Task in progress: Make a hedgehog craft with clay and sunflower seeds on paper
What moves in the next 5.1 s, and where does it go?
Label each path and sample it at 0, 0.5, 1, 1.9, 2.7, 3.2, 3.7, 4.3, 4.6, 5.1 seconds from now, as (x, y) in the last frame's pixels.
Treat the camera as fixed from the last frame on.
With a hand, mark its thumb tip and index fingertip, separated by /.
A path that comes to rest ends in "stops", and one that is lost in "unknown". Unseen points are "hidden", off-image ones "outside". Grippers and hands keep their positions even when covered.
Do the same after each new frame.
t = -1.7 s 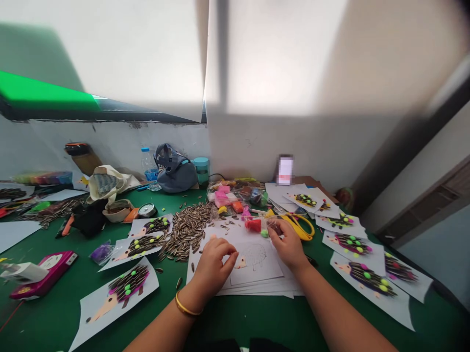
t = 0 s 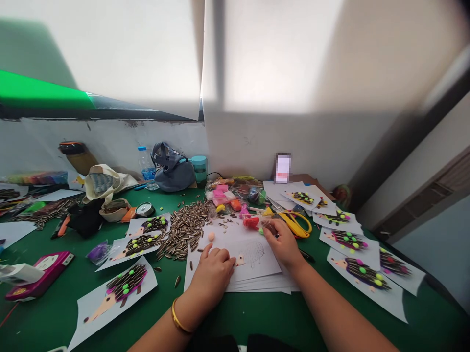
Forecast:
small clear bag of dark brown clay: (269, 227) (270, 227) (270, 228) (269, 228) (268, 228) (268, 228) (252, 239) (242, 249) (240, 251) (251, 234)
left hand: (230, 265)/(235, 266) (227, 268)/(234, 264) (226, 269)/(235, 265) (228, 268)/(237, 267) (231, 261)/(234, 267) (237, 276)/(240, 249) (235, 255)/(235, 244) (248, 249)/(238, 252) (243, 249)/(237, 254) (236, 250)/(237, 241)
right hand: (265, 228)/(262, 224) (265, 229)/(262, 225) (265, 229)/(262, 226) (265, 229)/(262, 226) (264, 230)/(262, 227) (264, 230)/(262, 228) (251, 245)/(245, 240) (240, 260)/(241, 258) (236, 260)/(238, 257) (251, 238)/(245, 231)

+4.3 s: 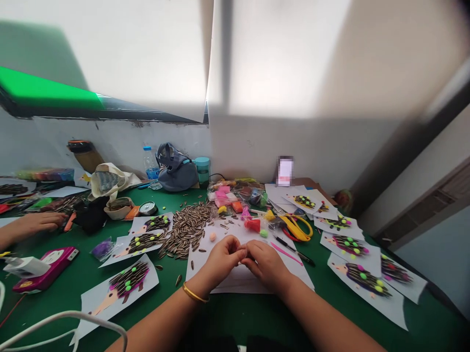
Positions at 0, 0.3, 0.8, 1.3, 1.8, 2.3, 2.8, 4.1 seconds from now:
small clear bag of dark brown clay: (243, 249) (241, 252) (252, 236) (258, 206) (261, 207) stops
left hand: (249, 250)/(239, 252) (244, 250)/(238, 255) (237, 250)/(238, 242) (222, 244)/(224, 236) (214, 236)/(214, 235) (241, 249)/(238, 258) (233, 243)/(236, 249) (226, 241)/(230, 241)
right hand: (241, 260)/(242, 259) (238, 261)/(239, 257) (252, 240)/(246, 232) (261, 207)/(256, 201) (263, 228)/(257, 219) (235, 253)/(234, 251) (251, 235)/(248, 234) (269, 227)/(266, 222)

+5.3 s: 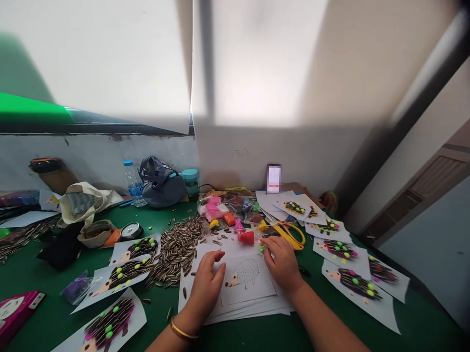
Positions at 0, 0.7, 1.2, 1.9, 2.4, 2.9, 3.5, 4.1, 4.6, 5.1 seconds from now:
left hand: (222, 265)/(224, 255) (225, 264)/(227, 256) (227, 266)/(229, 258) (225, 266)/(227, 256) (226, 265)/(228, 256) (224, 262)/(222, 272) unknown
right hand: (267, 248)/(260, 240) (269, 247)/(261, 241) (269, 248)/(261, 241) (265, 249)/(258, 241) (266, 249)/(258, 242) (265, 249)/(258, 241) (265, 249)/(258, 242) (265, 249)/(259, 241) (248, 232)/(247, 230) (235, 225)/(245, 224)

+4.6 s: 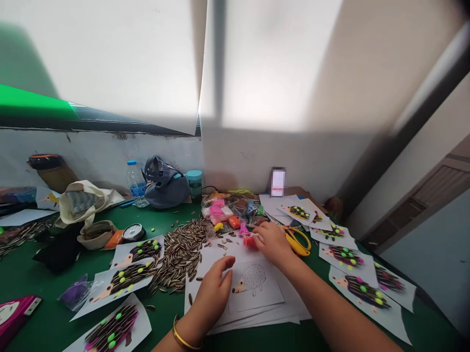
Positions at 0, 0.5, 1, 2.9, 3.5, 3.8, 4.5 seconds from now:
left hand: (229, 271)/(235, 260) (231, 278)/(236, 263) (230, 278)/(235, 263) (233, 284)/(236, 265) stops
right hand: (255, 235)/(253, 234) (241, 228)/(250, 227) (252, 217)/(250, 219) (225, 213)/(225, 209) (222, 210)/(223, 207) unknown

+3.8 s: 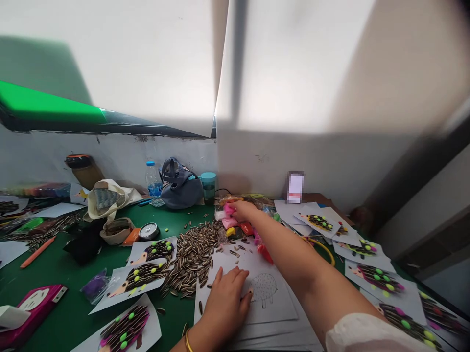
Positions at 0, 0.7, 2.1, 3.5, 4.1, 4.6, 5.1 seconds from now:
yellow-handled scissors: (322, 250) hidden (327, 254) (318, 260) (331, 265) stops

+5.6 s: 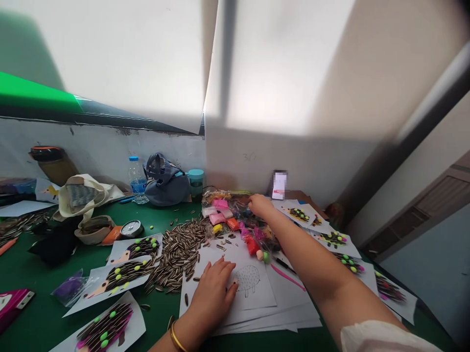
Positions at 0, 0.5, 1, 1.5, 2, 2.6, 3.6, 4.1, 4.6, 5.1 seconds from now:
blue clay in a small clear bag: (241, 210) (235, 211) (232, 212) (241, 266) (245, 272) (247, 270) (240, 270) (247, 271) (246, 272) (239, 272)
left hand: (233, 284)/(236, 266) (233, 285)/(237, 267) (233, 282)/(235, 264) (235, 266)/(235, 265) (236, 268)/(238, 270) (239, 270)/(236, 276) (238, 279)/(238, 288) (236, 272)/(229, 277) (237, 272)/(241, 271) (240, 274)/(239, 274)
right hand: (247, 207)/(249, 202) (239, 211)/(238, 213) (235, 213)/(236, 214) (249, 263)/(245, 253) (250, 271)/(247, 270) (252, 273)/(249, 264) (250, 280)/(246, 284) (243, 286)/(247, 267) (247, 279)/(243, 266) (247, 276)/(237, 268)

